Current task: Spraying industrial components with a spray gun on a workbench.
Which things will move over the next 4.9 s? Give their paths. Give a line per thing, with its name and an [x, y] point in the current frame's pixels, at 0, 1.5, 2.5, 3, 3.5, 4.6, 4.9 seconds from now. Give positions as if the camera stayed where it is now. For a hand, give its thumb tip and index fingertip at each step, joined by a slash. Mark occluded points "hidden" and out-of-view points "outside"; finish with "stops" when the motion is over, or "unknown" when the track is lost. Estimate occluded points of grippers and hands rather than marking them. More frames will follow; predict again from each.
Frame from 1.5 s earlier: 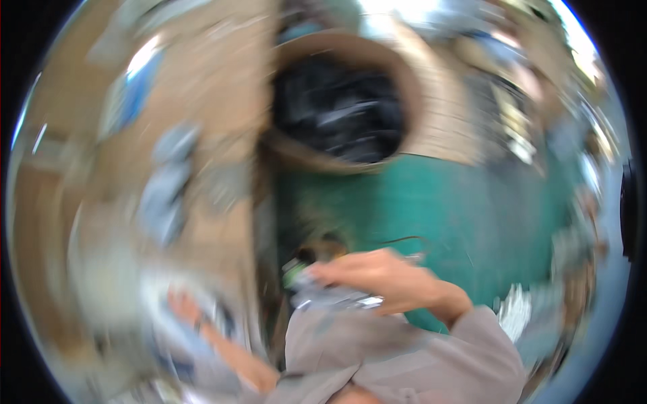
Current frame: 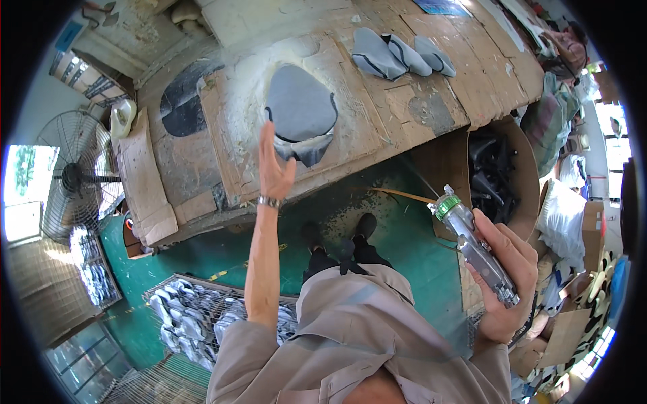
metal spray gun with green collar: [475, 247] [353, 374] [490, 256] [499, 210] [485, 237] [511, 229] [528, 209]
left hand: [291, 161]/[273, 128] [270, 232]/[268, 226] [269, 130]/[265, 119] [251, 137]/[241, 129] [276, 241]/[274, 237] [276, 168]/[269, 158] [278, 135]/[274, 125]
right hand: [470, 268]/[480, 214] [357, 387]/[359, 354] [488, 286]/[493, 230] [500, 237]/[498, 189] [490, 257]/[487, 200] [517, 243]/[506, 204] [534, 227]/[526, 196]

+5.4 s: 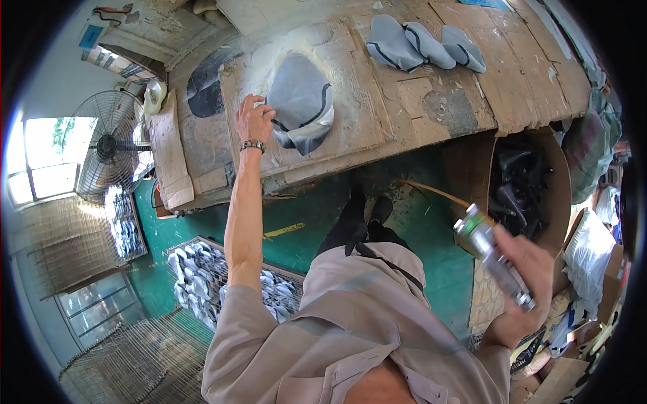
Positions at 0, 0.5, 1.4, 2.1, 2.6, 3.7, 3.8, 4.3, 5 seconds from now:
metal spray gun with green collar: [495, 259] [491, 235] [481, 280] [496, 279] [474, 270] [179, 310] [181, 314] [244, 351] [383, 326]
gray saddle cover with black trim: [299, 93] [304, 82] [459, 97] [444, 103] stops
left hand: [271, 114]/[270, 111] [277, 86]/[276, 83] [439, 107]/[437, 96] [375, 158]/[377, 143] [299, 251]/[301, 251] [284, 252]/[286, 247] [284, 251]/[286, 247] [273, 219]/[274, 215] [274, 118]/[270, 108]
right hand: [511, 261]/[515, 223] [516, 289]/[495, 203] [472, 299]/[497, 260] [489, 301]/[507, 251] [467, 293]/[488, 233] [191, 324]/[160, 282] [194, 328]/[162, 288] [258, 363]/[232, 331] [385, 348]/[390, 300]

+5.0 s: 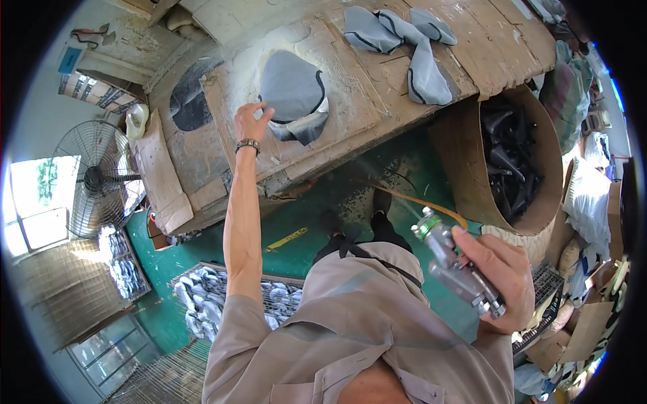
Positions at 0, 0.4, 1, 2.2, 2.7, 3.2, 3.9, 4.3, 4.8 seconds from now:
metal spray gun with green collar: [457, 263] [489, 211] [467, 190] [489, 195] [514, 204] [504, 231] [521, 224] [496, 200] [291, 267]
gray saddle cover with black trim: [291, 87] [291, 87] [291, 87] [291, 87] [289, 82] [424, 11] [454, 73] stops
left hand: [269, 113]/[263, 104] [267, 119]/[260, 107] [242, 137]/[233, 133] [272, 139]/[263, 130] [264, 103]/[258, 96] outside [361, 186]/[359, 179] [295, 258]/[297, 257] [297, 247]/[298, 245]
right hand: [461, 291]/[460, 227] [490, 245]/[493, 176] [477, 207]/[469, 138] [500, 220]/[493, 165] [523, 229]/[516, 179] [501, 252]/[514, 209] [521, 247]/[523, 196] [495, 232]/[498, 161] [308, 294]/[279, 213]

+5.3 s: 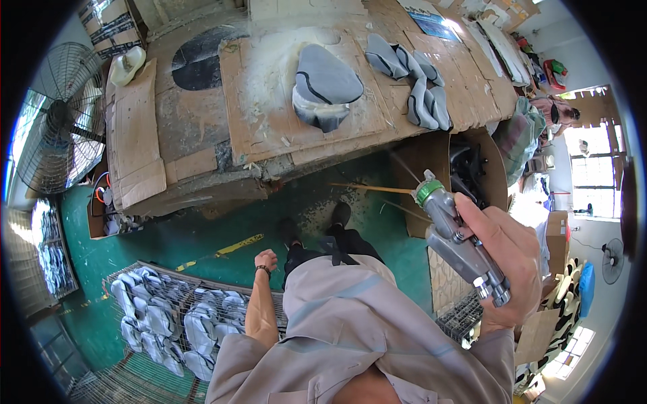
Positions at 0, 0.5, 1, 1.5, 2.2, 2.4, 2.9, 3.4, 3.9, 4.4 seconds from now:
metal spray gun with green collar: [458, 237] [493, 240] [506, 203] [512, 163] [514, 150] [516, 150] [520, 163] [524, 179] [518, 175] [505, 182]
gray saddle cover with black trim: [328, 75] [328, 75] [328, 75] [328, 75] [328, 75] [328, 75] [328, 75] [328, 75] [363, 59] [412, 87]
left hand: [271, 250]/[272, 248] [278, 207]/[277, 204] [276, 255]/[279, 252] [289, 237]/[285, 237] [293, 225]/[290, 226] [293, 223]/[292, 221] [292, 134]/[284, 130] [298, 99]/[294, 90] [359, 48]/[358, 42] [401, 96]/[399, 91]
right hand: [462, 259]/[467, 191] [494, 264]/[497, 211] [508, 217]/[507, 189] [514, 177]/[510, 150] [518, 165]/[510, 138] [519, 163]/[513, 136] [522, 176]/[516, 150] [529, 185]/[522, 166] [524, 190]/[516, 160] [510, 201]/[505, 166]

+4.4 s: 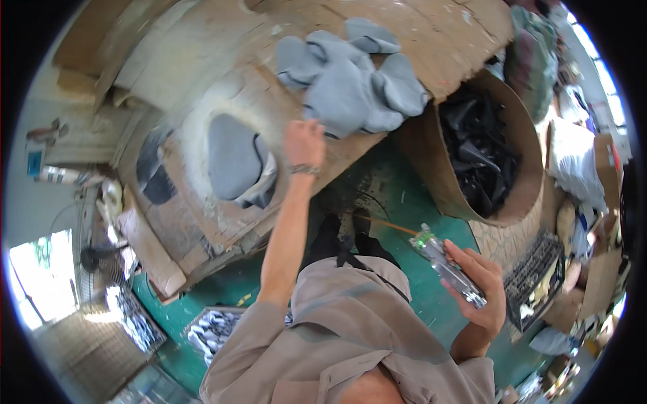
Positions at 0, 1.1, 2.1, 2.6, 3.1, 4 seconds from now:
metal spray gun with green collar: [447, 267] [404, 297] [231, 371] [247, 388] [341, 371] [401, 290]
gray saddle cover with black trim: [337, 97] [345, 107] stops
left hand: [318, 128]/[313, 123] [294, 283]/[295, 277] [276, 288]/[277, 286] [282, 289]/[283, 287] [222, 205]/[213, 198] [222, 186]/[213, 183]
right hand: [456, 293]/[449, 240] [408, 323]/[402, 267] [255, 387]/[208, 361] [265, 397]/[230, 380] [356, 378]/[332, 360] [409, 303]/[398, 261]

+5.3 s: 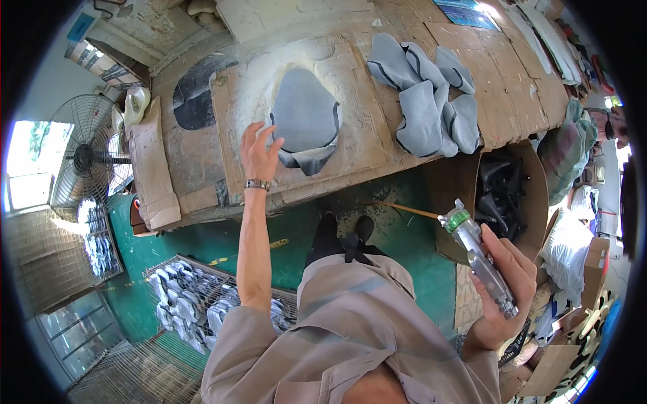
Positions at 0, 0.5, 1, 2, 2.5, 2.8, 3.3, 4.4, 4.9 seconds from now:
metal spray gun with green collar: [479, 260] [489, 277] [476, 280] [323, 227] [334, 230] [385, 269] [435, 334] [241, 367] [274, 389]
gray saddle cover with black trim: [304, 111] [304, 111] [288, 93] [200, 80] [211, 96] stops
left hand: [275, 140]/[269, 129] [287, 141]/[285, 129] [249, 94]/[245, 87] [187, 102]/[186, 97] [195, 143]/[186, 137] [222, 200]/[217, 194] [266, 268]/[262, 261] [265, 272]/[266, 267] [267, 267]/[268, 261]
right hand: [473, 284]/[481, 236] [483, 300]/[499, 249] [471, 294]/[482, 257] [322, 244]/[323, 205] [338, 251]/[333, 194] [373, 296]/[397, 241] [433, 345]/[443, 309] [252, 382]/[229, 350] [274, 401]/[282, 375]

